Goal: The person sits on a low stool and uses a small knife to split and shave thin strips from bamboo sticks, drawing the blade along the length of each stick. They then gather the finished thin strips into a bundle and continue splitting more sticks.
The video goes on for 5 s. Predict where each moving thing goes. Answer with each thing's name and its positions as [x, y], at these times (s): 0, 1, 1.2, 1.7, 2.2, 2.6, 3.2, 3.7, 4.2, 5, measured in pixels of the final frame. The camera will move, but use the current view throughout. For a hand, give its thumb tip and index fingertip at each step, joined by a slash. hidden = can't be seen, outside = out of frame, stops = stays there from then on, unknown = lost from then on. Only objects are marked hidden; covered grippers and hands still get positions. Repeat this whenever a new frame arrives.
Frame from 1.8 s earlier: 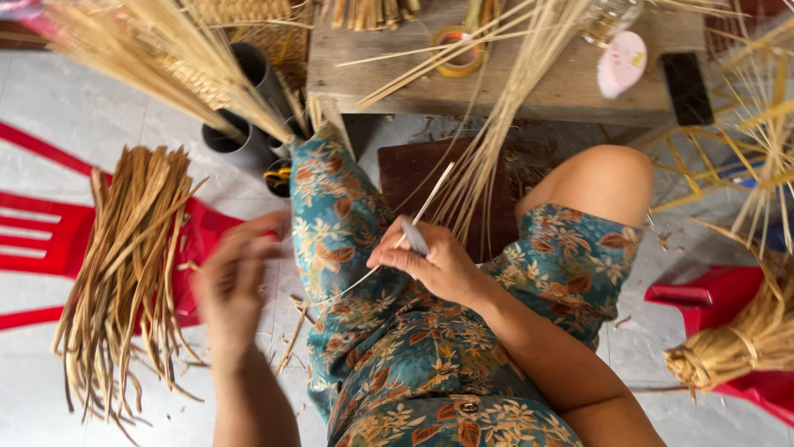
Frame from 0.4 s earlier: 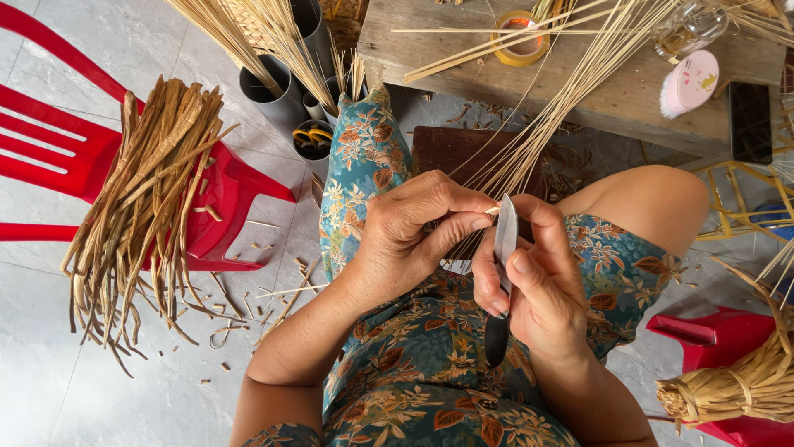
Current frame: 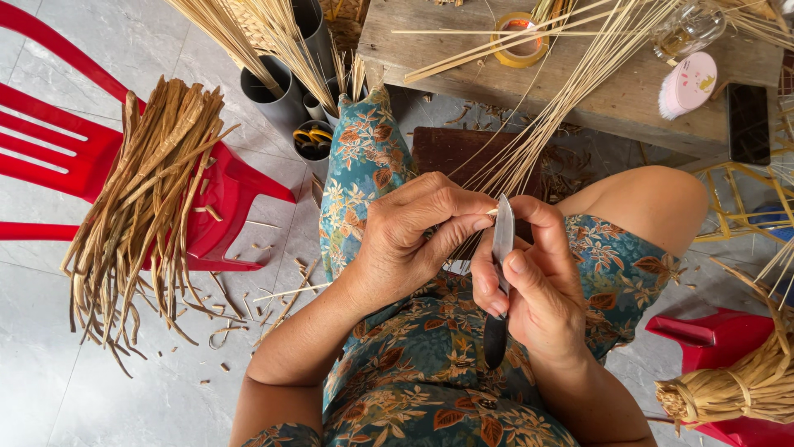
small knife: [500, 283] [500, 287] [499, 288] [504, 282] [499, 275] [492, 269] [438, 202] [481, 144] [483, 171] [665, 97]
thin bamboo strip: [372, 263] [362, 250] [362, 241] [365, 231] [369, 222] [364, 207] [407, 176] [468, 180] [463, 186] [486, 214]
left hand: [490, 224]/[489, 206] [482, 226]/[491, 206] [476, 226]/[487, 203] [483, 225]/[486, 202] [482, 219]/[484, 200] [478, 206]/[479, 193] [484, 335]/[521, 330] [364, 395]/[384, 363] [450, 218]/[465, 226] [372, 288]/[380, 299]
right hand: [521, 256]/[512, 202] [519, 259]/[510, 203] [517, 260]/[508, 205] [521, 251]/[504, 205] [519, 242]/[503, 198] [502, 234]/[490, 194] [437, 221]/[433, 187] [482, 164]/[498, 149] [468, 177]/[484, 152] [649, 123]/[725, 76]

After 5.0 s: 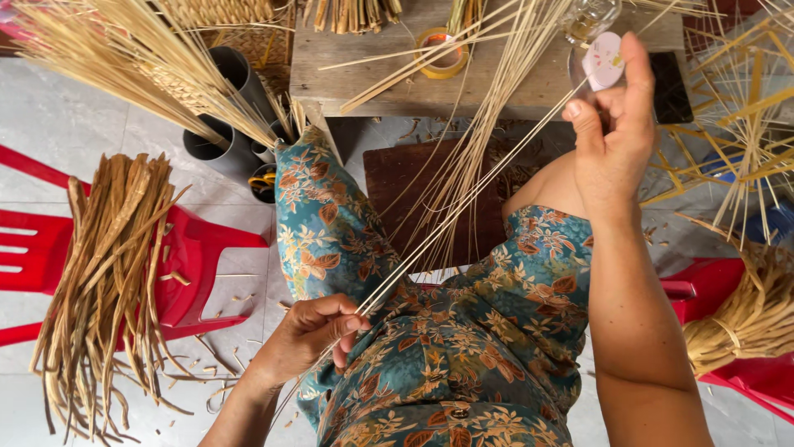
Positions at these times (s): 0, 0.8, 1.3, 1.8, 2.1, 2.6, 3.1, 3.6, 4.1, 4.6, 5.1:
small knife: [583, 81] [653, 272] [715, 201] [701, 208] [637, 90] [551, 58] [609, 54] [457, 130] [491, 130] [494, 138] [496, 139]
thin bamboo strip: [447, 223] [388, 158] [468, 149] hidden hidden hidden hidden hidden hidden hidden hidden
flat bamboo stick: hidden hidden hidden hidden hidden [477, 38] [565, 14] [458, 58] [457, 75] [470, 85] [469, 88]
left hand: [354, 320]/[365, 328] [375, 202]/[384, 203] [457, 181]/[458, 185] [437, 162]/[427, 150] [434, 154]/[428, 153] [437, 128]/[451, 120] [375, 126]/[386, 116] [450, 67]/[451, 41] [454, 90]/[452, 65] [468, 102]/[468, 76] [466, 105]/[469, 73]
right hand: [577, 106]/[629, 52] [619, 242]/[634, 217] [680, 183]/[686, 188] [742, 126]/[725, 123] [614, 79]/[603, 75] [527, 61]/[538, 31] outside [419, 114]/[415, 119] [502, 70]/[473, 50] [503, 90]/[481, 73] [504, 95]/[483, 76]

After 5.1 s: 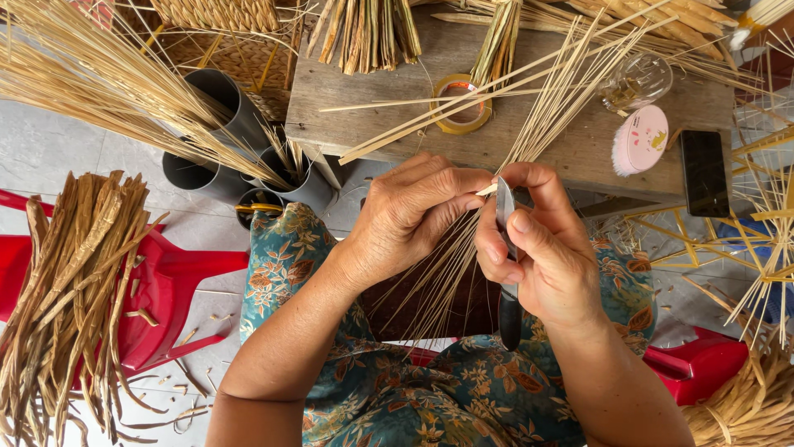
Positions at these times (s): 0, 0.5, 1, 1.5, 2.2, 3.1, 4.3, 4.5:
small knife: [507, 261] [511, 257] [506, 251] [483, 252] [464, 284] [457, 264] [460, 268] [469, 290]
flat bamboo stick: [485, 191] [491, 196] [485, 186] [473, 170] [491, 85] [423, 130] [408, 120] [417, 115]
left hand: [478, 207]/[487, 179] [469, 204]/[490, 182] [467, 202]/[471, 179] [449, 185]/[448, 164] [495, 99]/[466, 115] [456, 50]/[456, 50] [394, 26]/[401, 46] [275, 2]/[287, 25]
right hand: [525, 216]/[503, 179] [523, 208]/[502, 185] [510, 199]/[498, 174] [479, 189]/[468, 176] [403, 201]/[396, 193] [413, 191]/[410, 188] [415, 214]/[413, 214] [414, 235]/[411, 236]

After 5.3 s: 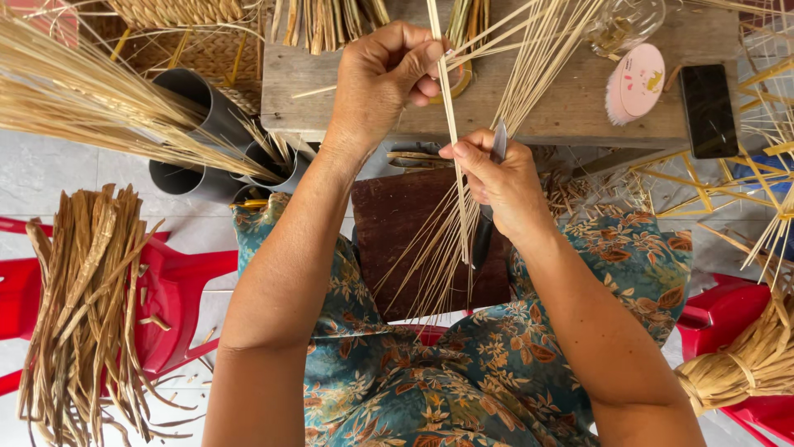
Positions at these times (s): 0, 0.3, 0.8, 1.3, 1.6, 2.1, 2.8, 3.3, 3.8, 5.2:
small knife: [489, 199] [627, 127] [643, 163] [601, 131] [566, 169] [521, 202] [526, 211] [524, 212] [526, 209] [525, 126]
flat bamboo stick: [452, 130] [574, 127] [622, 143] [559, 148] [506, 171] [496, 132] [504, 135] [505, 137] [510, 139] [517, 150]
split bamboo strip: [444, 106] [433, 122] hidden hidden hidden hidden hidden hidden hidden hidden
left hand: [434, 46]/[442, 48] [429, 69]/[435, 69] [488, 134]/[509, 95] [528, 266]/[580, 253] [497, 174]/[526, 145] [499, 150]/[512, 111] [486, 157]/[514, 120] [484, 157]/[516, 117] [484, 161]/[517, 125] [459, 287]/[460, 235]
right hand: [459, 147]/[449, 158] [583, 103]/[579, 97] [656, 90]/[655, 83] [579, 87]/[565, 75] [630, 89]/[559, 55] [529, 164]/[511, 123] [535, 162]/[522, 129] [537, 159]/[525, 129] [535, 157]/[525, 134] [524, 130]/[540, 117]

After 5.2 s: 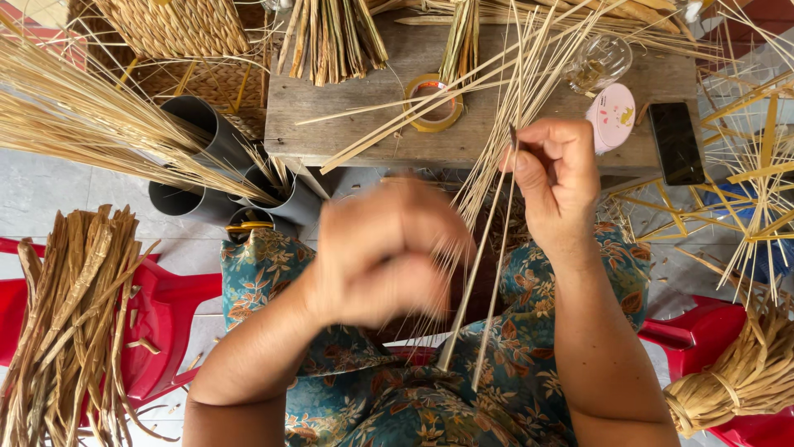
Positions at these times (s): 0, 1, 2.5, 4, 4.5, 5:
small knife: [516, 151] [609, 109] [688, 186] hidden hidden [620, 358]
flat bamboo stick: [509, 174] [551, 168] [411, 184] hidden hidden hidden
few long bamboo sticks: [419, 109] [419, 109] [419, 109] [427, 105] [428, 102] [401, 94]
left hand: [466, 295]/[464, 248] [457, 270]/[475, 233] [423, 170]/[430, 178] [389, 133]/[381, 120] [380, 119]/[376, 116] [361, 92]/[353, 99]
right hand: [515, 155]/[529, 143] [602, 130]/[644, 112] [772, 124]/[776, 106] unknown

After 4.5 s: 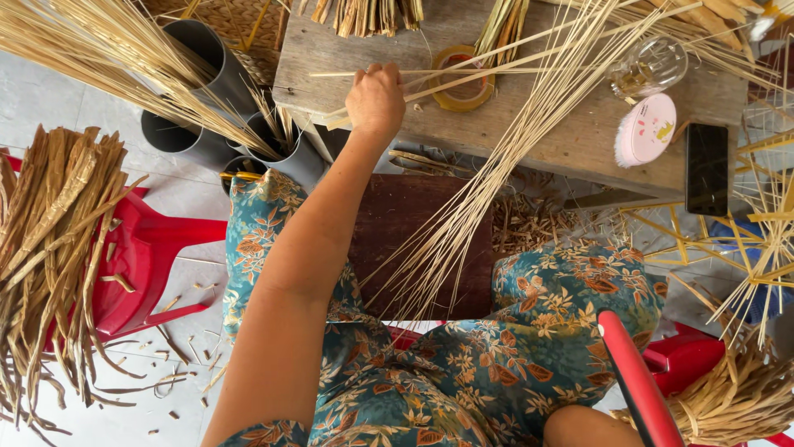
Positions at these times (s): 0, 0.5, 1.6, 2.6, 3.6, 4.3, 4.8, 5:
small knife: hidden [599, 382] [540, 361] [512, 232] [478, 233] [479, 258] [477, 266] [472, 265]
bundle of thin bamboo strips: [502, 159] [502, 159] [502, 159] [502, 159] [489, 162] [481, 165] [478, 170] [476, 170]
few long bamboo sticks: [453, 77] [426, 63] [384, 46] [438, 71] [402, 64] [427, 67] [354, 54] [349, 53]
left hand: [399, 86]/[395, 83] [383, 53]/[374, 59] [384, 39]/[385, 39] [394, 79]/[393, 70] [356, 90]/[342, 91] [366, 117]/[373, 127] [340, 94]/[351, 89] [340, 87]/[349, 82]

